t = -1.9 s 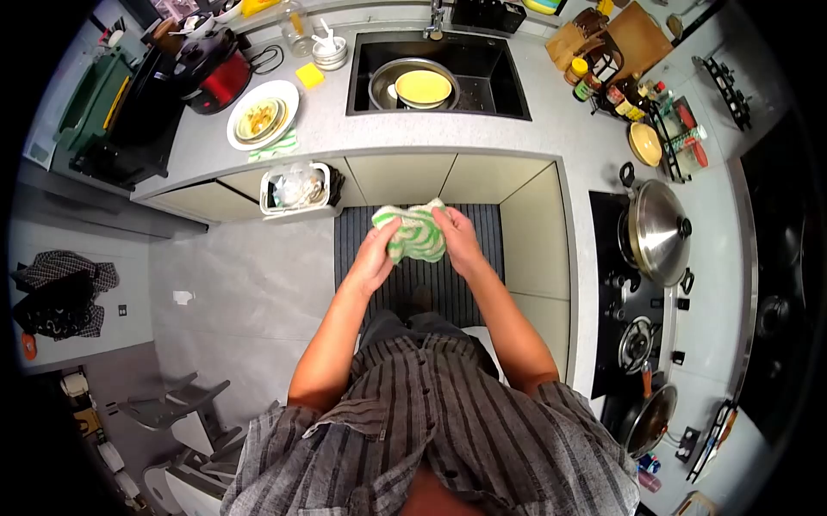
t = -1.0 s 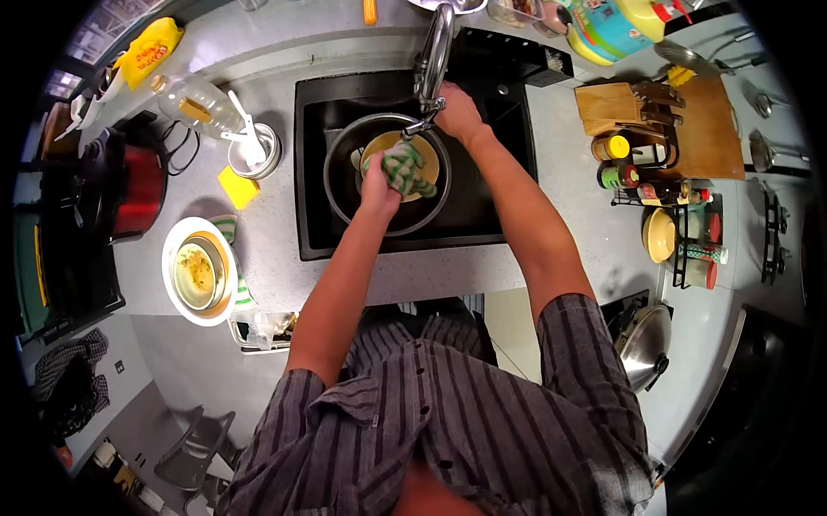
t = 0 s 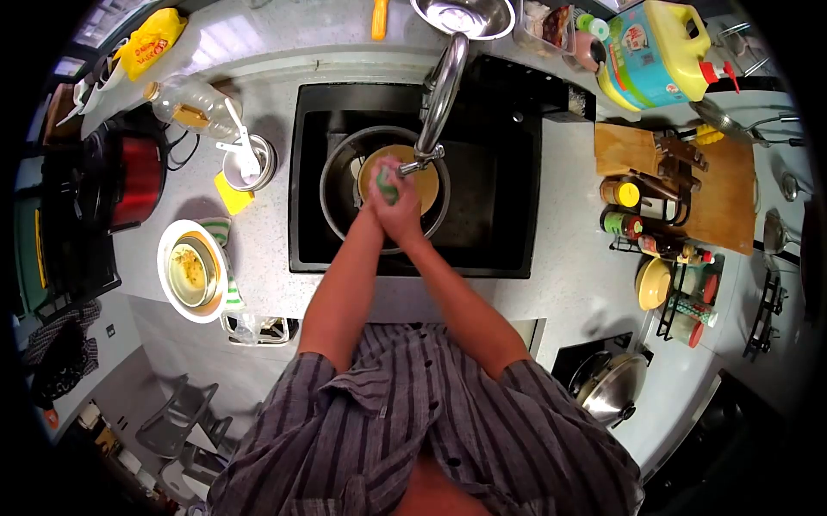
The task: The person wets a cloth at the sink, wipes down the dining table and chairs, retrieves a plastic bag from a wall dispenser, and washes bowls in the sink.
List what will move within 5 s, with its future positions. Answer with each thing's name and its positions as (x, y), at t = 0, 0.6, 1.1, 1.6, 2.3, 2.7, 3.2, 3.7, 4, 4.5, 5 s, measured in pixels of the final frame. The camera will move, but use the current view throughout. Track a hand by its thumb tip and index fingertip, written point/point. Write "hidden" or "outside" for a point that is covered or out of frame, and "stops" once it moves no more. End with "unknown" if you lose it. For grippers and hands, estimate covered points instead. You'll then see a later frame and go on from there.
green and white striped cloth: (386, 187) (381, 191) hidden hidden (385, 184) (389, 178) (394, 170) (399, 162) (422, 202) (416, 190) (407, 186)
left hand: (382, 157)/(392, 163) (387, 152)/(405, 160) (389, 157)/(411, 162) (385, 161)/(403, 160) (388, 153)/(407, 161) (399, 167)/(412, 171) (400, 151)/(411, 158) (374, 154)/(392, 153) (423, 188)/(417, 170) (419, 199)/(411, 182) (419, 200)/(416, 188)
right hand: (371, 189)/(387, 166) (373, 183)/(387, 170) (388, 166)/(385, 160) (389, 170)/(388, 162) (384, 178)/(392, 164) (390, 172)/(394, 173) (430, 132)/(430, 133) (432, 122)/(424, 118) (421, 171)/(416, 169) (426, 174)/(422, 169) (418, 145)/(418, 150)

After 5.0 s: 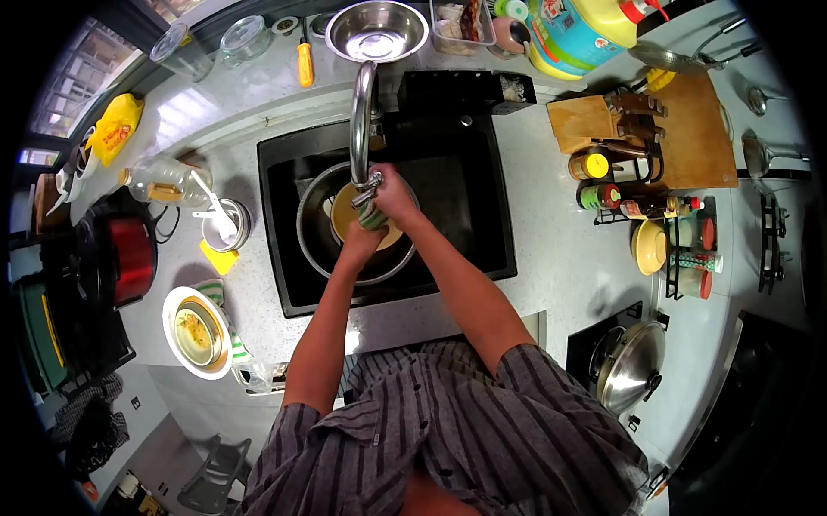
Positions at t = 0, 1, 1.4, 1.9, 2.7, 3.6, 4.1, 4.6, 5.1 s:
green and white striped cloth: (371, 214) (366, 217) (364, 213) (359, 224) (376, 208) (374, 221) (381, 241) (366, 252) (347, 357)
left hand: (386, 225)/(382, 214) (376, 229)/(356, 214) (370, 224)/(350, 206) (348, 204)/(358, 201) (358, 187)/(369, 185) (384, 234)/(378, 227) (394, 253)/(385, 233) (339, 239)/(339, 235) (309, 361)/(302, 356)
right hand: (371, 174)/(373, 178) (401, 168)/(407, 165) (392, 143)/(392, 142) (365, 189)/(366, 185) (383, 140)/(384, 146) (379, 203)/(374, 205) (386, 228)/(379, 222) (382, 244)/(383, 235) (356, 354)/(348, 340)

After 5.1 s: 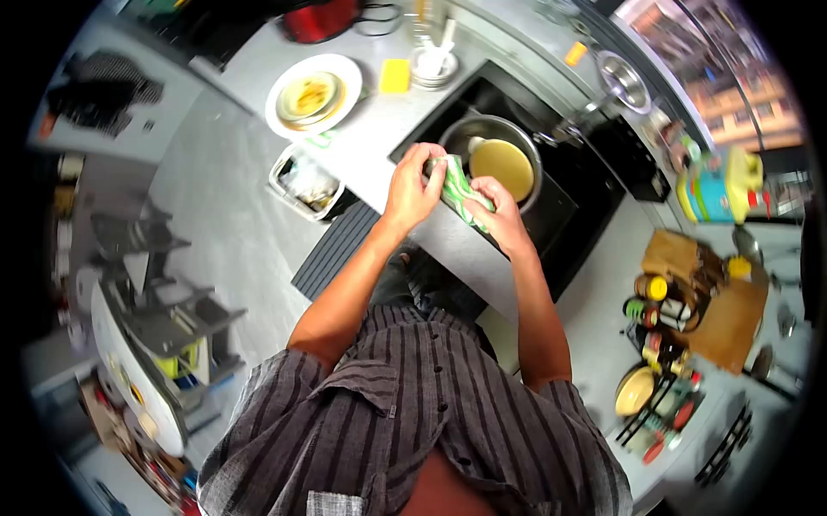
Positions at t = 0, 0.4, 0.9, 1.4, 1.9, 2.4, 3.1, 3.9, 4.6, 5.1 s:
green and white striped cloth: (463, 193) (295, 282) (176, 387) (167, 423) (149, 432) (151, 412) (125, 358) (161, 407) (120, 347) (149, 403)
left hand: (443, 163)/(442, 156) (266, 274)/(262, 267) (166, 396)/(164, 394) (165, 432)/(165, 431) (151, 441)/(151, 441) (155, 424)/(152, 422) (158, 417)/(157, 417) stops
right hand: (465, 202)/(470, 188) (315, 280)/(313, 268) (176, 372)/(167, 364) (158, 407)/(158, 410) (140, 419)/(142, 424) (156, 417)/(148, 412) (128, 362)/(122, 357) (168, 418)/(160, 412) (121, 352)/(115, 345) (156, 413)/(147, 407)

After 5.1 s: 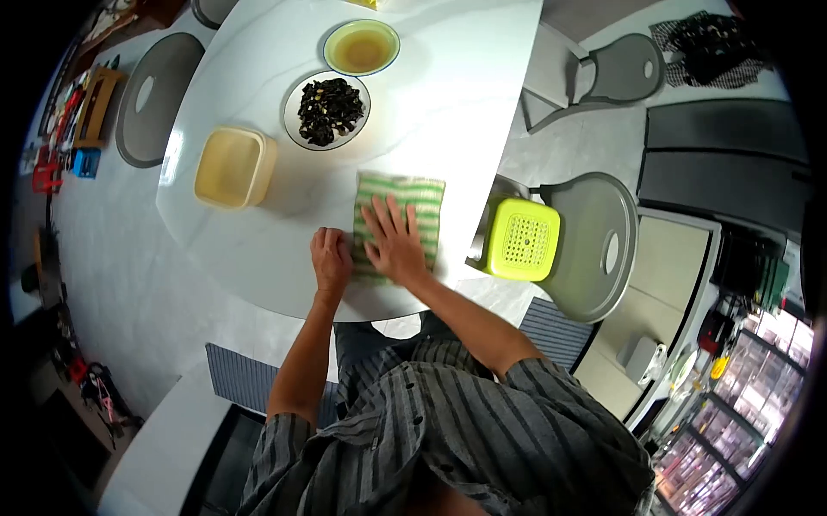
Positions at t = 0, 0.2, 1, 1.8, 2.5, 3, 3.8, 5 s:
green and white striped cloth: (398, 226) (410, 275) (317, 270) (246, 146) (183, 193) (235, 250) (257, 212) (412, 135)
cream square plastic container: (234, 168) (234, 168) (232, 165) (141, 203) (126, 165) (182, 155) (205, 159) (203, 156)
left hand: (340, 239)/(340, 239) (309, 244)/(315, 245) (224, 191)/(226, 186) (134, 222)/(139, 219) (118, 183)/(124, 176) (165, 166)/(173, 157) (185, 151)/(191, 147) (267, 213)/(279, 209)
right hand: (368, 245)/(368, 208) (381, 287)/(385, 252) (290, 281)/(291, 248) (227, 149)/(237, 119) (167, 203)/(165, 178) (225, 253)/(223, 226) (240, 206)/(255, 182) (382, 129)/(403, 104)

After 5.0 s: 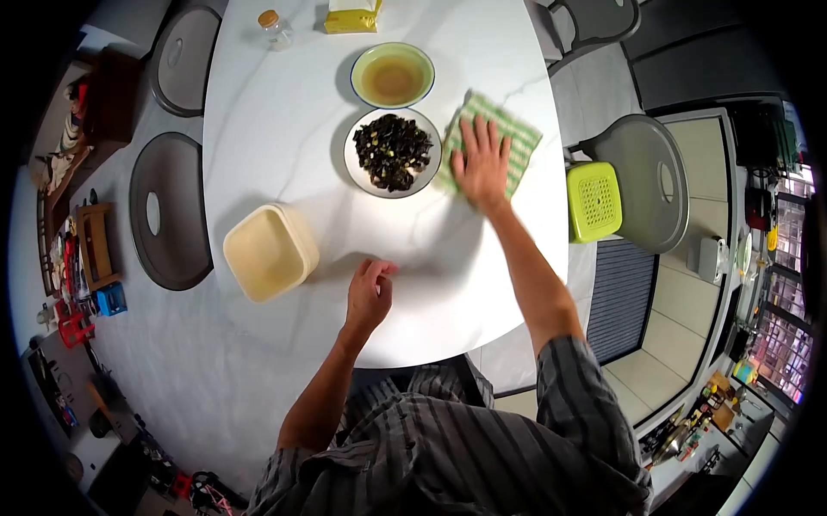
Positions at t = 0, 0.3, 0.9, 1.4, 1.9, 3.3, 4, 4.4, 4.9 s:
green and white striped cloth: (490, 148) (472, 293) (481, 283) (498, 231) (522, 202) (513, 187) (512, 165) (479, 40) outside
left hand: (380, 279)/(393, 270) (395, 289)/(405, 285) (402, 316)/(409, 317) (494, 234)/(490, 208) (539, 187)/(519, 169) (512, 164)/(491, 170) (502, 145)/(487, 159) (480, 25)/(458, 24) outside
right hand: (457, 152)/(468, 120) (443, 311)/(446, 276) (458, 300)/(457, 268) (528, 239)/(525, 214) (649, 328)/(646, 318) (701, 108)/(696, 106) (643, 33)/(637, 34) outside outside

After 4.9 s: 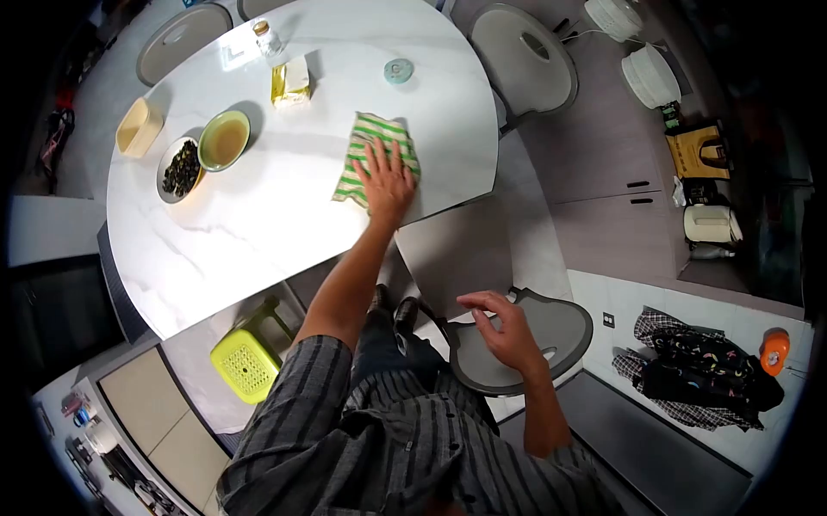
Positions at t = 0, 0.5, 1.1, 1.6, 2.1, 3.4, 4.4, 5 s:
green and white striped cloth: (377, 161) (415, 154) (435, 88) (352, 33) (357, 56) (385, 1) (199, 81) (365, 12)
small round teal object: (398, 71) (398, 71) (369, 91) (352, 114) stops
yellow tissue pack: (291, 81) (291, 81) (291, 81) (291, 81) (274, 67) (306, 89) (294, 106) (294, 106)
clear bottle with orange-brown lid: (267, 40) (267, 40) (267, 40) (267, 40) (267, 40) (267, 40) (162, 84) (232, 63)
left hand: (406, 168)/(395, 141) (401, 98)/(392, 77) (371, 101)/(369, 70) (323, 99)/(295, 71) (283, 71)/(255, 55) (312, 91)/(287, 60) (175, 70)/(163, 76) (249, 55)/(230, 56)
right hand: (477, 312)/(465, 300) (409, 159)/(427, 137) (423, 88)/(444, 69) (339, 37)/(346, 18) (349, 58)/(347, 46) (374, 13)/(380, 0) (193, 99)/(183, 95) (361, 28)/(356, 14)

